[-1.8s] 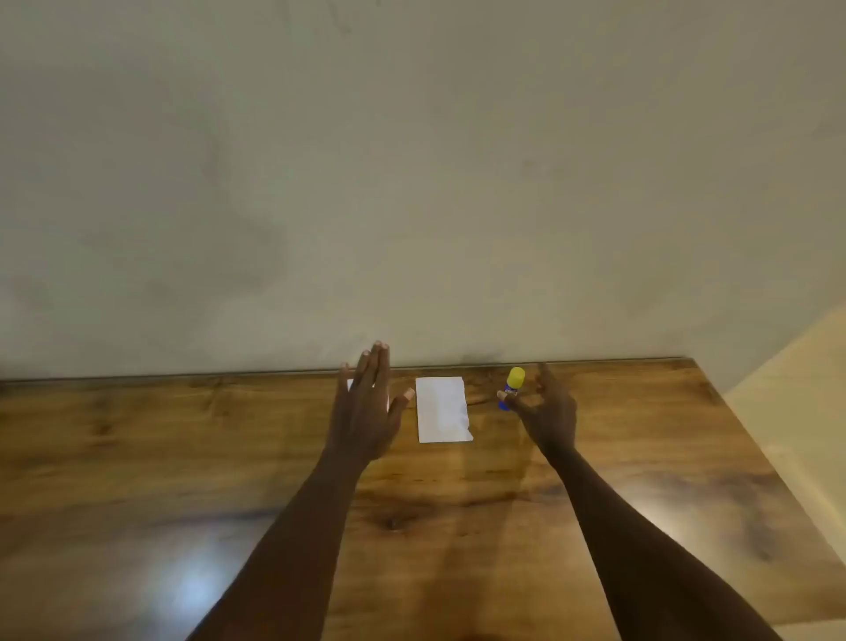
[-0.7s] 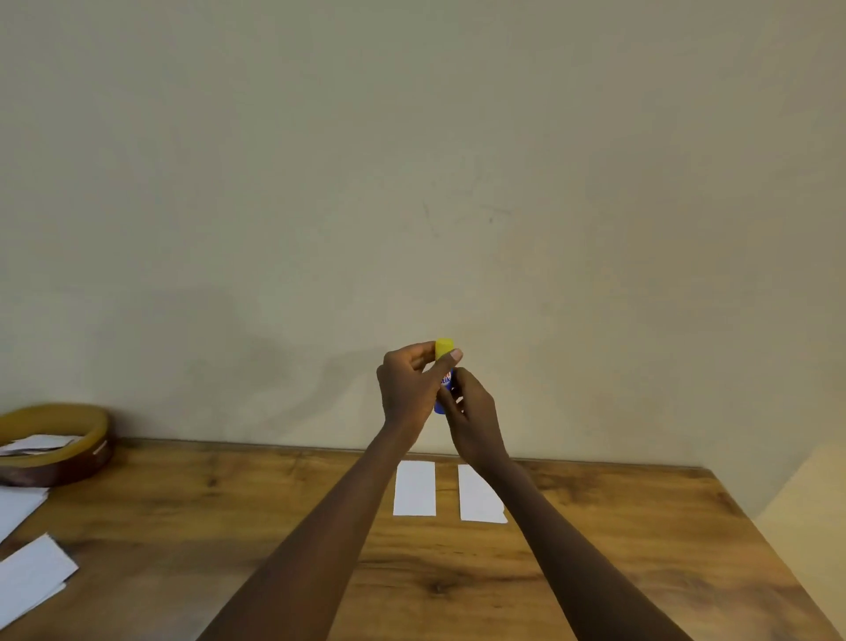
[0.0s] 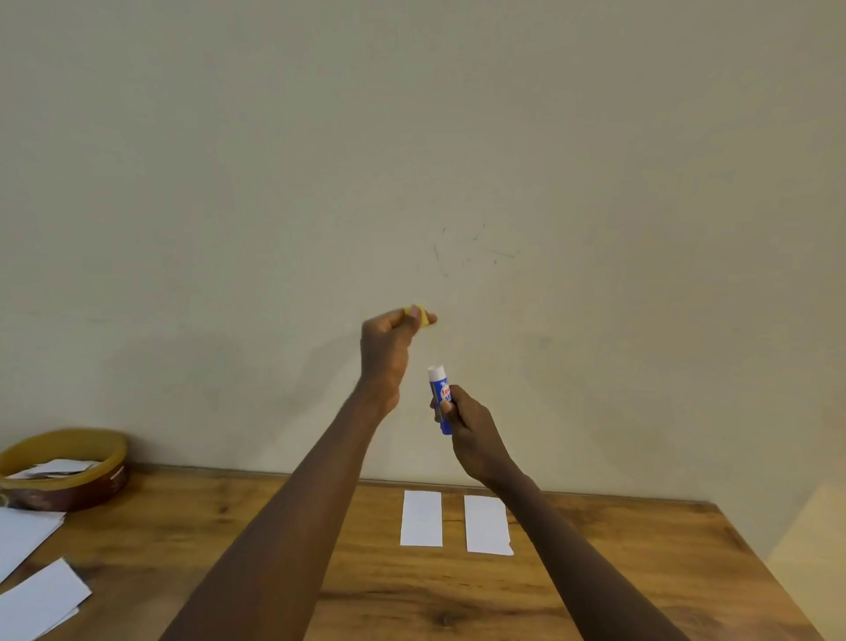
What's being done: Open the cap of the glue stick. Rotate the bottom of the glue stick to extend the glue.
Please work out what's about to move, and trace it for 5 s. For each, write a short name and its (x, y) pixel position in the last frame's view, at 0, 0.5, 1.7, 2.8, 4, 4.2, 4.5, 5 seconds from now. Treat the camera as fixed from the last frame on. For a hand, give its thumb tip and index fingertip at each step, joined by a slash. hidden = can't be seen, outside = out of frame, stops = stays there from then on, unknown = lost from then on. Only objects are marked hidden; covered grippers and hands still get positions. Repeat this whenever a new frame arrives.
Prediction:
blue glue stick: (442, 399) (452, 367) (450, 344) (460, 343) (464, 340) stops
yellow glue stick cap: (419, 316) (428, 364) (425, 336) (436, 333) (441, 330) stops
left hand: (418, 307)/(432, 315) (435, 361)/(444, 349) (446, 328)/(448, 330) (457, 327)/(456, 330) (461, 323)/(461, 323) stops
right hand: (441, 397)/(431, 405) (444, 368)/(438, 374) (468, 357)/(437, 366) (470, 361)/(446, 363) (460, 363)/(450, 361) (477, 357)/(443, 364) (476, 359)/(445, 365) (481, 359)/(451, 363)

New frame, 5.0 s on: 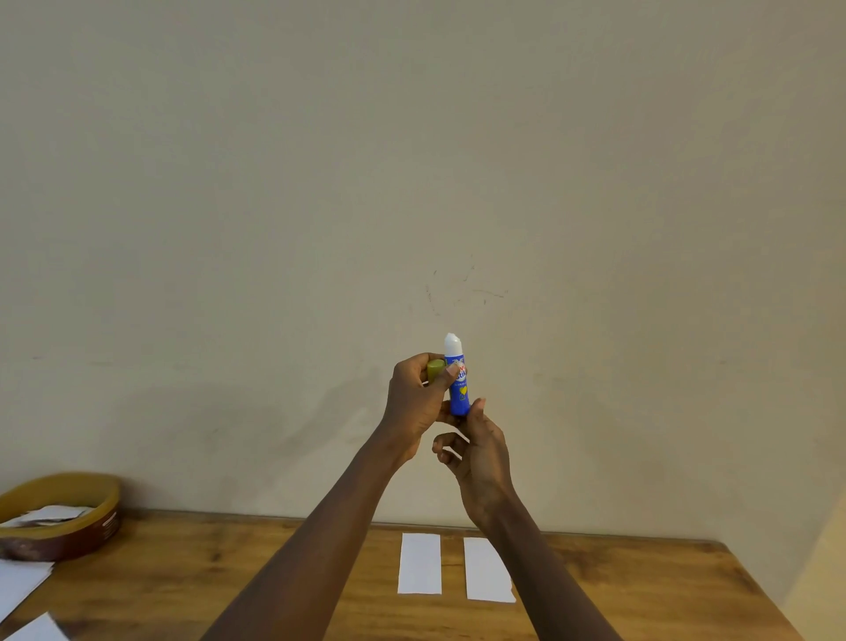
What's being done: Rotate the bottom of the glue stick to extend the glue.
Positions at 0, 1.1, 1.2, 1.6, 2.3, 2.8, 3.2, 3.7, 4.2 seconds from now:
blue glue stick: (456, 378) (457, 376) (457, 376) (458, 377) (460, 397) (453, 425) (448, 447) (444, 483) (432, 525)
yellow glue stick cap: (435, 369) (433, 370) (435, 368) (437, 370) (439, 389) (433, 414) (431, 438) (425, 477) (389, 519)
left hand: (456, 363)/(454, 362) (454, 363)/(455, 363) (455, 361)/(454, 359) (458, 366)/(457, 362) (459, 387)/(461, 383) (451, 411)/(461, 412) (448, 436)/(461, 440) (438, 475)/(445, 473) (402, 510)/(400, 510)
right hand: (471, 398)/(441, 403) (470, 395)/(445, 401) (466, 397)/(446, 398) (467, 397)/(442, 398) (461, 414)/(442, 409) (459, 439)/(435, 439) (461, 462)/(433, 462) (453, 495)/(430, 493) (436, 531)/(426, 525)

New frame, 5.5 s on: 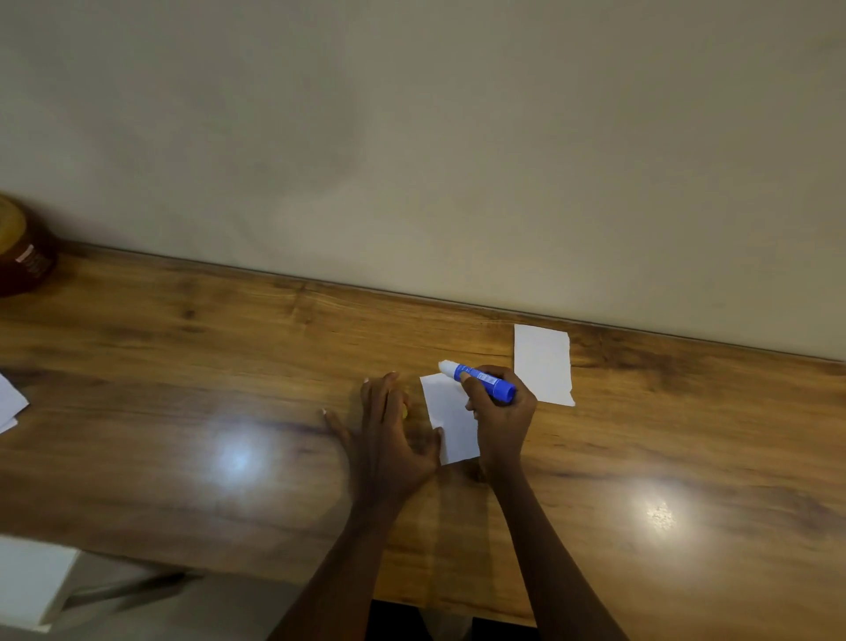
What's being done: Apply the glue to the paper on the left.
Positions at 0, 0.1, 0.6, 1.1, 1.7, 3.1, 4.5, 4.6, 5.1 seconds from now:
blue glue stick: (480, 382) (469, 387) (455, 391) (488, 388) (461, 385) (486, 388) (462, 377) (448, 378) (440, 382)
white paper slip: (455, 416) (454, 417) (455, 417) (455, 415) (451, 400) (450, 398) (443, 402) stops
left hand: (437, 425)/(402, 378) (439, 424)/(408, 375) (434, 429)/(421, 393) (439, 430)/(422, 392) (427, 419)/(426, 395) (434, 425)/(418, 394) (427, 423)/(423, 384) (426, 423)/(422, 389) (425, 421)/(420, 392)
right hand: (462, 380)/(476, 370) (452, 381)/(466, 374) (437, 387)/(444, 380) (471, 379)/(485, 374) (444, 414)/(453, 370) (471, 378)/(483, 375) (442, 369)/(450, 355) (431, 377)/(441, 371) (425, 381)/(432, 368)

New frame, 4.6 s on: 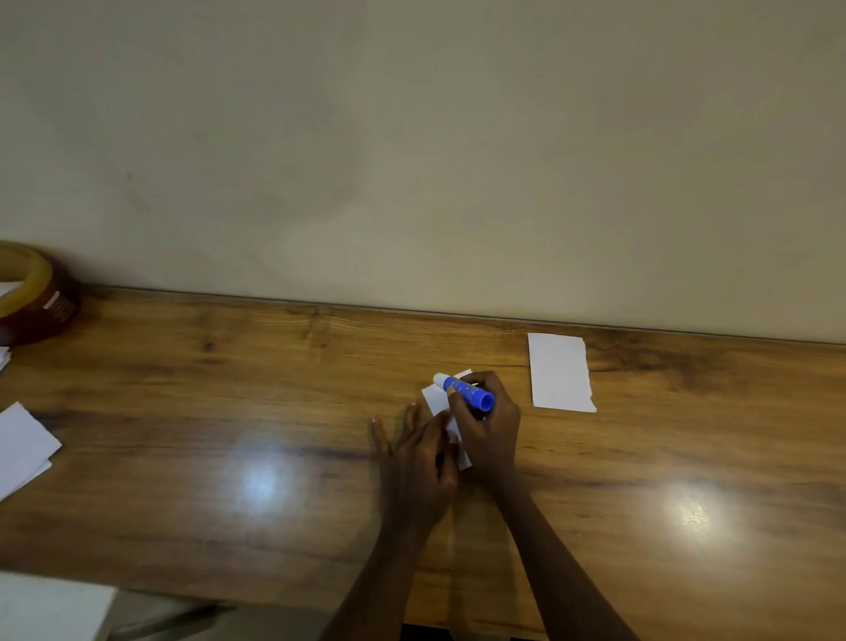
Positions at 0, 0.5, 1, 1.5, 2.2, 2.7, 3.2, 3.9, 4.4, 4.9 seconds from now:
blue glue stick: (467, 393) (459, 397) (492, 384) (487, 391) (502, 397) (474, 416) (524, 398) (488, 393) (528, 385) (743, 447)
yellow glue stick cap: hidden hidden (438, 444) (434, 445) (437, 445) (436, 445) (436, 443) (435, 444) (427, 430) (690, 445)
white paper slip: (459, 418) (461, 419) (461, 415) (472, 410) (480, 419) (487, 418) (482, 418) (478, 417) (486, 422) (486, 422)
left hand: (448, 439)/(442, 405) (447, 438)/(439, 408) (452, 434)/(441, 404) (447, 432)/(434, 394) (450, 436)/(442, 409) (444, 437)/(439, 407) (450, 437)/(439, 412) (450, 435)/(440, 406) (459, 422)/(442, 387) (705, 443)/(698, 384)
right hand: (450, 392)/(459, 385) (444, 396)/(450, 383) (476, 388)/(495, 366) (476, 420)/(473, 382) (479, 393)/(484, 379) (458, 408)/(464, 404) (504, 389)/(519, 386) (467, 414)/(477, 380) (518, 395)/(525, 373) (711, 453)/(771, 413)

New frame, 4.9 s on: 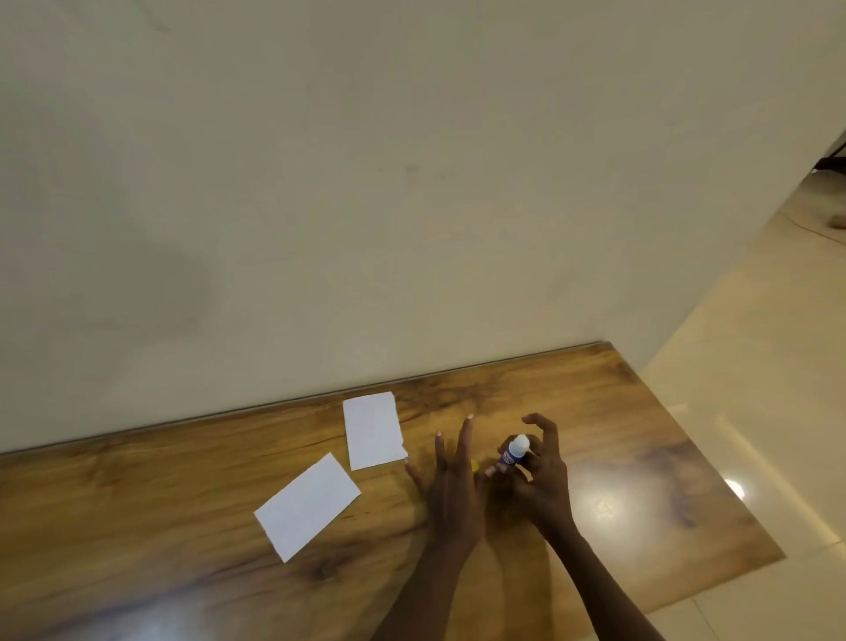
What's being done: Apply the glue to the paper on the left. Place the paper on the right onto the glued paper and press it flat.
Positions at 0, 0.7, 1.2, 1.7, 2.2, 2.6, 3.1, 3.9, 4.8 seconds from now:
white paper slip with torn corner: (374, 430) (374, 430) (376, 427) (389, 404) (339, 483) (330, 486) (328, 487) (318, 498) (320, 495)
left hand: (488, 459)/(466, 412) (381, 434)/(364, 410) (358, 425)/(345, 414) (292, 481)/(271, 462) (283, 544)/(261, 503) (287, 546)/(260, 515) (292, 537)/(250, 507) (292, 541)/(284, 506) (287, 535)/(280, 509)
right hand: (497, 465)/(518, 420) (450, 441)/(461, 403) (374, 433)/(403, 415) (382, 403)/(389, 392) (317, 465)/(311, 459) (299, 461)/(294, 470) (299, 466)/(295, 469) (310, 475)/(291, 462) (351, 488)/(351, 457)

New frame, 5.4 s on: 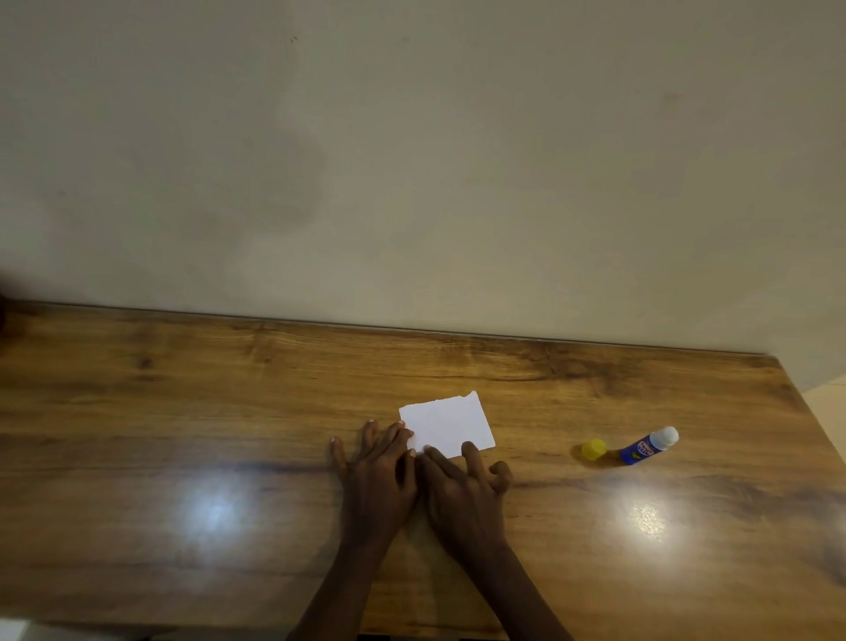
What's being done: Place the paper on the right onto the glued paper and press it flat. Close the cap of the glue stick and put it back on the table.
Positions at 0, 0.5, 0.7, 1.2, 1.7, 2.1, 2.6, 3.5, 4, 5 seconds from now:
blue glue stick: (646, 447) (646, 447) (646, 447) (646, 447) (646, 447) (646, 447) (640, 443) outside hidden hidden
white paper slip with torn corner: (447, 426) (446, 426) (443, 429) (443, 433) (470, 435) stops
left hand: (407, 447)/(404, 419) (411, 452)/(399, 419) (412, 454)/(400, 424) (409, 452)/(398, 417) (411, 446)/(397, 410) (594, 465)/(565, 408) (587, 448)/(576, 415) unknown
right hand: (412, 516)/(419, 478) (429, 451)/(433, 407) (467, 423)/(472, 386) (457, 448)/(475, 428) (506, 444)/(513, 433) (645, 465)/(688, 453) (621, 451)/(630, 439) outside unknown

